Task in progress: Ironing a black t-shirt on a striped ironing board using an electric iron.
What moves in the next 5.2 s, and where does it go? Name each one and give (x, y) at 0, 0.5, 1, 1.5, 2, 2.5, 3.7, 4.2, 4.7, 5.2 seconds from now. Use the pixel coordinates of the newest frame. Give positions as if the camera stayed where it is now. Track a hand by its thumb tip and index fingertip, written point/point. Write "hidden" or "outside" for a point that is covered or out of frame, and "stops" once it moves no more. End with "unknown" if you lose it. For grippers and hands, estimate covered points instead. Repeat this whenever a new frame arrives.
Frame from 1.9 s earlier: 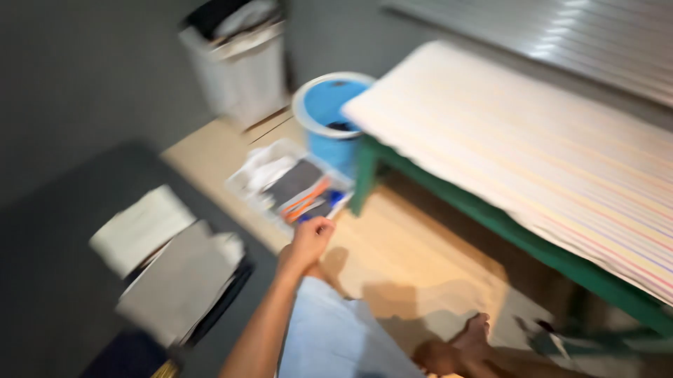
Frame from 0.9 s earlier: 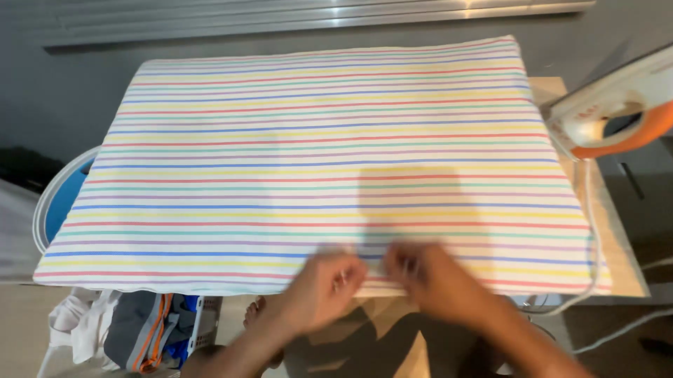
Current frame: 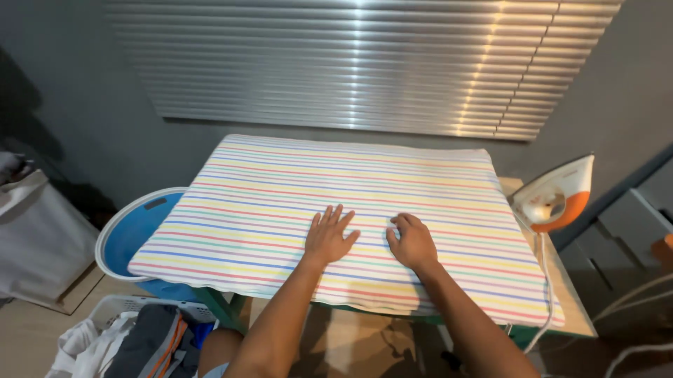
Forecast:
striped ironing board: (352, 215) (352, 215) (352, 215) (352, 215) (352, 215) (341, 218) (359, 227) (335, 216) stops
white and orange electric iron: (555, 197) (555, 197) (555, 197) (555, 197) (555, 197) (555, 197) (555, 197) (593, 240) (574, 242) (561, 242)
left hand: (359, 231)/(352, 210) (362, 236)/(354, 212) (320, 237)/(309, 213) (281, 248)/(266, 226) (271, 253)/(256, 231) (171, 244)/(146, 255) (173, 225)/(152, 237) (212, 229)/(195, 216) (194, 243)/(196, 223) (194, 223)/(180, 207)
right hand: (389, 229)/(393, 222) (397, 231)/(401, 220) (404, 235)/(409, 225) (401, 230)/(408, 221) (412, 225)/(418, 216) (490, 229)/(518, 228) (518, 220)/(544, 234) (542, 220)/(564, 222) (566, 230)/(579, 231) (588, 213)/(596, 213)

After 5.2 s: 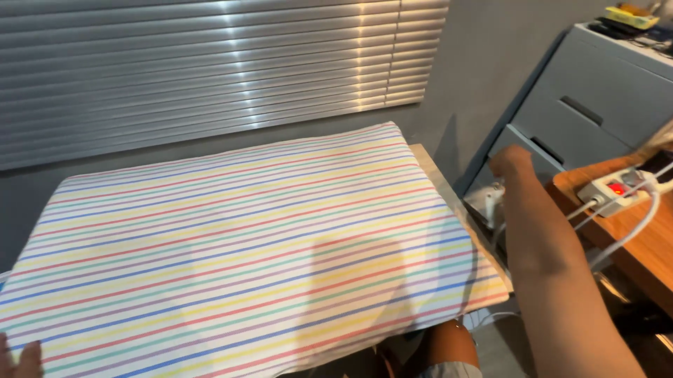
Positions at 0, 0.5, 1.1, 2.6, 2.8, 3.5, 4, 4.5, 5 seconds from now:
white and orange electric iron: (486, 202) (493, 168) (460, 169) (451, 187) (464, 148) (462, 134) (457, 135) (462, 132) (469, 140)
left hand: (55, 332)/(21, 320) (291, 259)/(282, 234) (373, 190)/(368, 186) (341, 241)/(327, 217) (377, 242)/(351, 210) (414, 231)/(388, 192) stops
right hand: (499, 165)/(505, 163) (511, 134)/(515, 132) (459, 124)/(462, 125) (452, 176)/(453, 168) (467, 163)/(485, 145) (476, 135)/(468, 122) (474, 131)/(470, 126) (470, 139)/(476, 130) (474, 152)/(481, 146)

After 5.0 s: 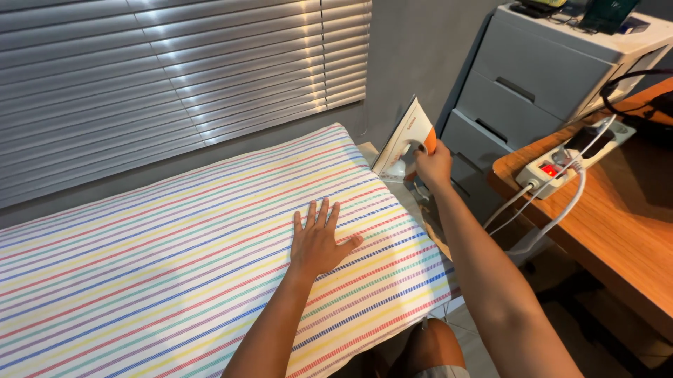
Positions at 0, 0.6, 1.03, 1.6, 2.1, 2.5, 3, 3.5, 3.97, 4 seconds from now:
white and orange electric iron: (408, 142) (406, 143) (397, 136) (394, 135) (393, 130) (403, 137) hidden hidden hidden hidden
left hand: (363, 239)/(336, 204) (363, 240)/(336, 204) (363, 238)/(336, 202) (363, 239)/(336, 203) (353, 236)/(332, 203) (237, 264)/(220, 239) outside outside outside outside
right hand: (418, 150)/(423, 143) (406, 149)/(411, 153) (395, 144)/(403, 145) (394, 152)/(397, 145) (387, 160)/(395, 151) (329, 230)/(339, 213) (316, 241)/(317, 208) (187, 286)/(183, 254) (62, 345)/(61, 314) (64, 344)/(62, 313)

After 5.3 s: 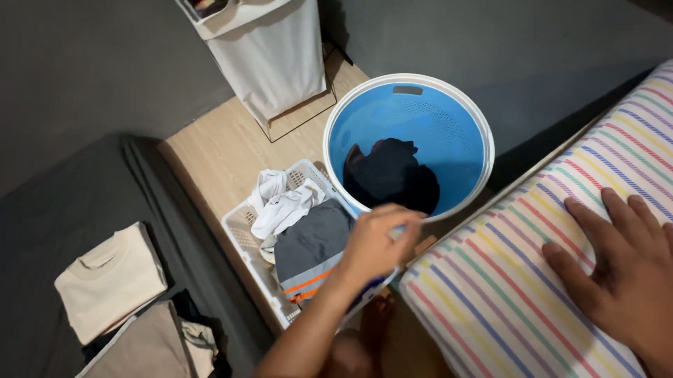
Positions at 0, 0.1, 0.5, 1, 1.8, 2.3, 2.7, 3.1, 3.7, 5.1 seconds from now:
black t-shirt: (391, 174) (391, 174) (397, 178) (398, 186) (409, 148) outside hidden hidden hidden hidden
left hand: (417, 224)/(420, 220) (404, 204)/(405, 203) (394, 192)/(397, 188) (390, 205)/(391, 196) (424, 79)/(443, 59) unknown
right hand: (550, 249)/(575, 210) (549, 252)/(576, 210) (535, 279)/(534, 246) (532, 282)/(569, 239) (581, 250)/(600, 206) unknown

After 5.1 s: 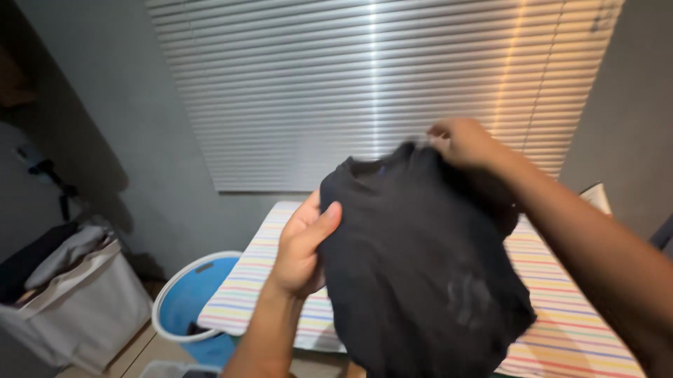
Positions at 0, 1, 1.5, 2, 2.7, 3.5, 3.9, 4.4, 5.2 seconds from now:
black t-shirt: (421, 262) (401, 364) (402, 352) (400, 351) (408, 351) (396, 334) (397, 337) (384, 365) (376, 316)
left hand: (340, 212)/(357, 186) (323, 302)/(319, 281) (342, 322)/(339, 319) (371, 305)/(381, 306) (357, 285)/(361, 281) (342, 268)/(347, 256) (329, 258)/(335, 247) (250, 326)/(240, 334) (217, 279)/(217, 283)
right hand: (435, 133)/(433, 127) (395, 313)/(394, 321) (398, 311)/(397, 313) (387, 332)/(387, 318) (385, 364)/(392, 350) (384, 258)/(388, 254) (401, 240)/(395, 232) (375, 314)/(367, 298) (495, 251)/(490, 243)

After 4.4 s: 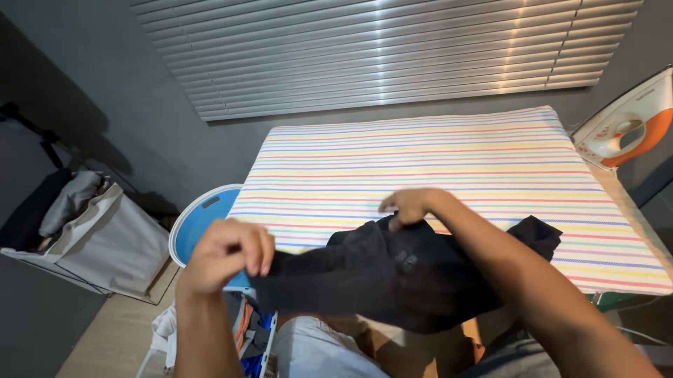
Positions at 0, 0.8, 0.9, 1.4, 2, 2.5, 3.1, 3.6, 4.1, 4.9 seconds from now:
black t-shirt: (405, 273) (392, 223) (391, 245) (388, 238) (355, 140) (307, 126) (321, 224) (332, 242) (336, 239) (345, 237)
left hand: (257, 258)/(247, 268) (222, 204)/(223, 208) (243, 196)/(240, 194) (346, 199)/(341, 198) outside outside (395, 213)/(402, 214) (405, 236)/(398, 228) (414, 228)/(416, 216) (428, 185)/(429, 186)
right hand: (390, 222)/(381, 207) (529, 142)/(524, 133) (519, 176)/(516, 168) (414, 191)/(409, 178) (432, 47)/(441, 46) (499, 18)/(475, 19) (414, 213)/(419, 193) (435, 231)/(435, 222) (444, 228)/(460, 226) (487, 218)/(495, 213)

